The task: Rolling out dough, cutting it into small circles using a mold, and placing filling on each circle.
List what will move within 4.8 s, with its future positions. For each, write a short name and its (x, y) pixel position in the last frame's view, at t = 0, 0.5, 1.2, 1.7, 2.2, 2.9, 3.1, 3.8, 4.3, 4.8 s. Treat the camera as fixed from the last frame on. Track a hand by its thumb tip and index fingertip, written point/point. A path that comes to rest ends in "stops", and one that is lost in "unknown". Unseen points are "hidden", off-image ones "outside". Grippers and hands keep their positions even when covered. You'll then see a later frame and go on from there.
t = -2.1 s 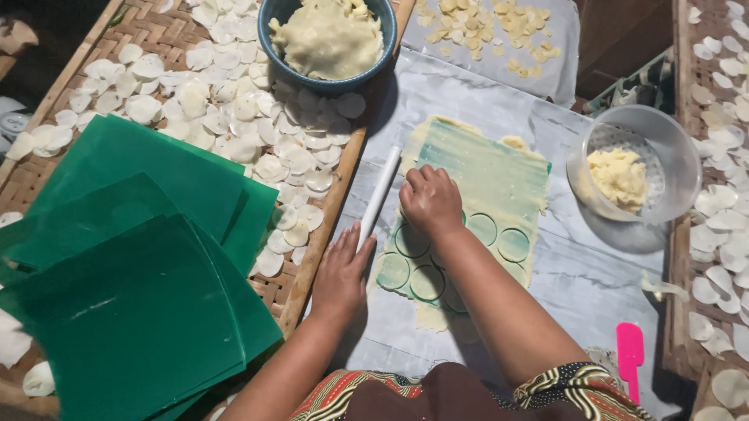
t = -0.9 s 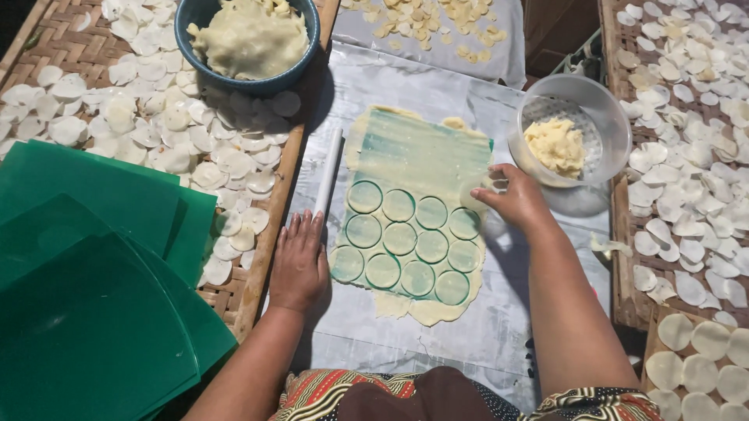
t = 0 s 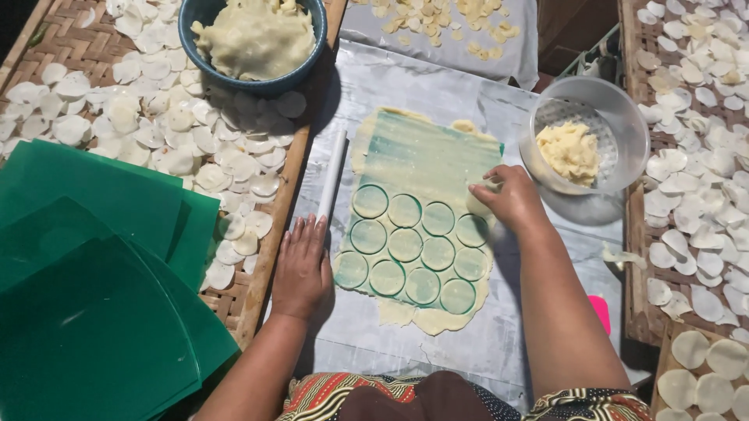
translucent plastic cup mold: (481, 198) (477, 196) (489, 190) (457, 187) (449, 186) (448, 186) (447, 188) (422, 179) (413, 180) (412, 177)
right hand: (473, 191)/(487, 181) (470, 180)/(484, 180) (483, 181)/(504, 178) (447, 173)/(463, 167) (440, 172)/(456, 170) (441, 172)/(455, 171) (442, 174)/(458, 171) (420, 157)/(430, 158) (406, 163)/(419, 162) (403, 164)/(419, 162)

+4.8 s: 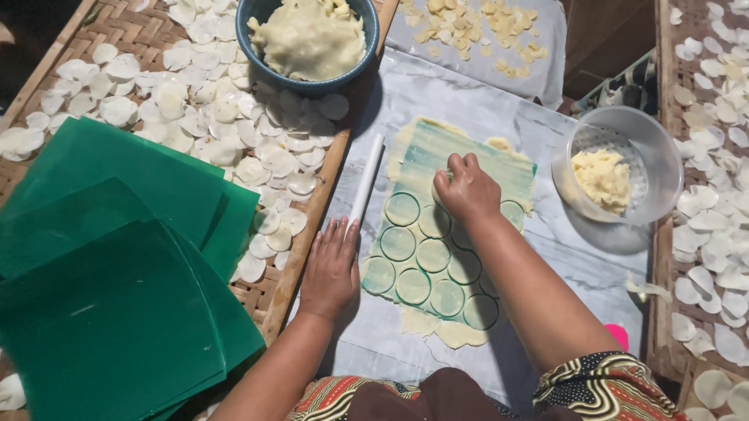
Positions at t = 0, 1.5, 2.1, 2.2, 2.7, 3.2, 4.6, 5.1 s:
translucent plastic cup mold: (445, 187) (410, 177) (499, 167) (519, 176) (521, 190) (517, 189) (488, 176) (491, 173)
right hand: (438, 173)/(452, 173) (399, 167)/(413, 164) (504, 145)/(511, 145) (524, 151)/(531, 155) (524, 169)/(531, 171) (522, 167)/(530, 172) (485, 156)/(494, 157) (493, 148)/(502, 152)

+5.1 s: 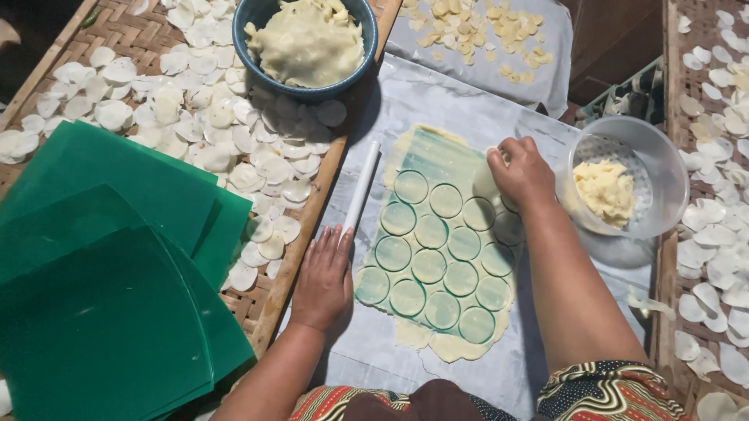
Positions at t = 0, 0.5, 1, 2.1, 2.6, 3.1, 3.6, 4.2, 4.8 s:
translucent plastic cup mold: (488, 179) (484, 183) (483, 180) (451, 164) (450, 168) (427, 155) (417, 155) (416, 157) (497, 182)
right hand: (491, 153)/(500, 157) (483, 163)/(490, 166) (483, 162)/(491, 166) (448, 148)/(459, 150) (450, 151)/(459, 154) (422, 134)/(433, 133) (409, 137)/(420, 139) (410, 138)/(421, 141) (526, 162)/(502, 156)

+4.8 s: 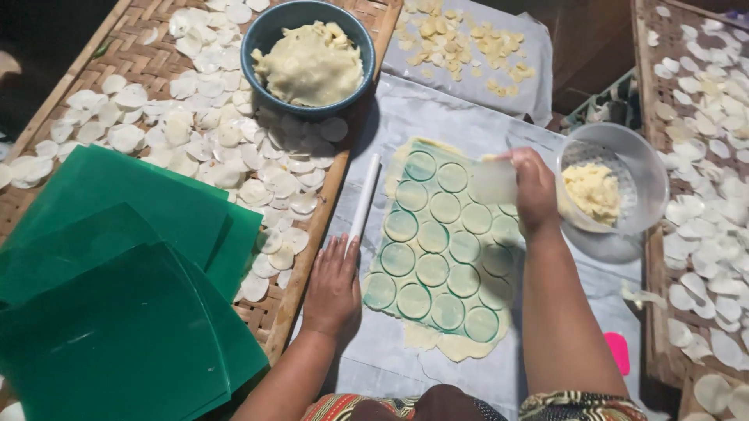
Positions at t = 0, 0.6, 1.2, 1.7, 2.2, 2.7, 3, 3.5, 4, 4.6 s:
translucent plastic cup mold: (493, 182) (582, 316) (593, 316) stops
wad of dough trimmings: hidden (462, 341) (458, 342) (477, 350) (492, 345) (518, 336) (517, 316) (529, 295) (532, 268) (553, 227)
left hand: (356, 270)/(358, 237) (358, 266)/(356, 235) (430, 356)/(444, 339) (437, 350)/(451, 342) (437, 348)/(460, 336) (432, 347)/(454, 333) (437, 347)/(457, 333) (435, 352)/(449, 330) stops
right hand: (519, 162)/(496, 158) (580, 313)/(608, 296) (461, 362)/(463, 356) (536, 356)/(531, 349) (507, 354)/(508, 350) (518, 343)/(525, 336) (508, 325)/(515, 319) (528, 309)/(531, 301) (532, 268)/(536, 268) (557, 234)/(561, 227)

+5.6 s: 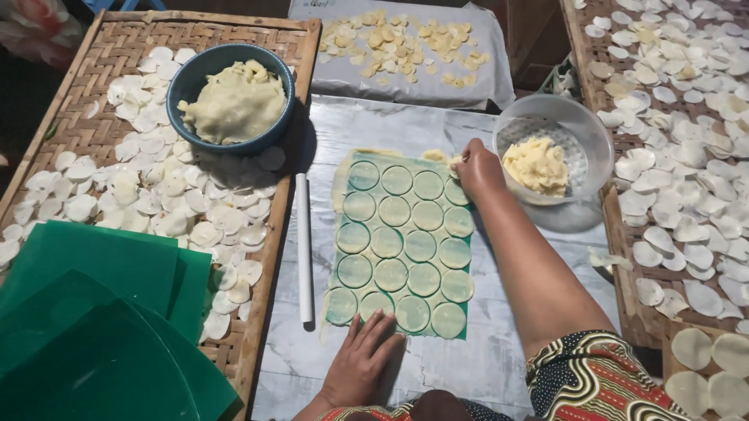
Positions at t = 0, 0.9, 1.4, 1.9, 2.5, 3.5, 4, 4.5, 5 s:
wad of dough trimmings: (454, 163) (429, 163) (463, 147) (412, 164) (384, 155) (316, 131) (321, 184) (302, 193) (315, 229)
right hand: (455, 167)/(468, 159) (438, 166)/(431, 161) (475, 144)/(477, 134) (413, 171)/(416, 158) (378, 164)/(397, 151) (327, 134)/(323, 121) (329, 192)/(332, 180) (305, 196)/(303, 190) (324, 241)/(328, 221)

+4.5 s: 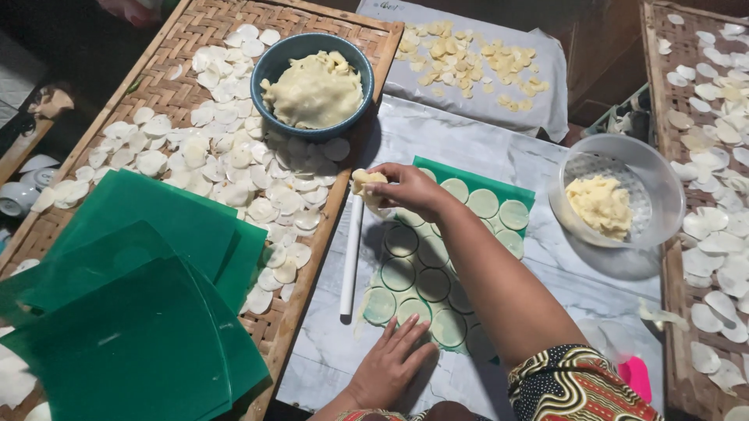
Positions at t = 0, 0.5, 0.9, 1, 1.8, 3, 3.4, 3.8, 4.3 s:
wad of dough trimmings: (367, 184) (369, 221) (351, 224) (357, 243) (339, 332) (553, 367) (570, 365) stops
small thin dough scrap: hidden hidden hidden hidden hidden (423, 358) (423, 358) (416, 354) (393, 331)
left hand: (421, 365)/(431, 344) (422, 364)/(431, 346) (423, 372)/(434, 348) (421, 375)/(431, 356) (330, 332)/(331, 304) (372, 360)/(390, 334) (382, 361)/(399, 340) (382, 362)/(395, 338) (376, 358)/(388, 334)
right hand: (370, 187)/(366, 180) (374, 234)/(381, 215) (365, 224)/(359, 220) (365, 243)/(361, 238) (351, 334)/(352, 317) (586, 378)/(576, 357) (438, 395)/(445, 363) (406, 411)/(403, 369) (400, 342)/(390, 326)

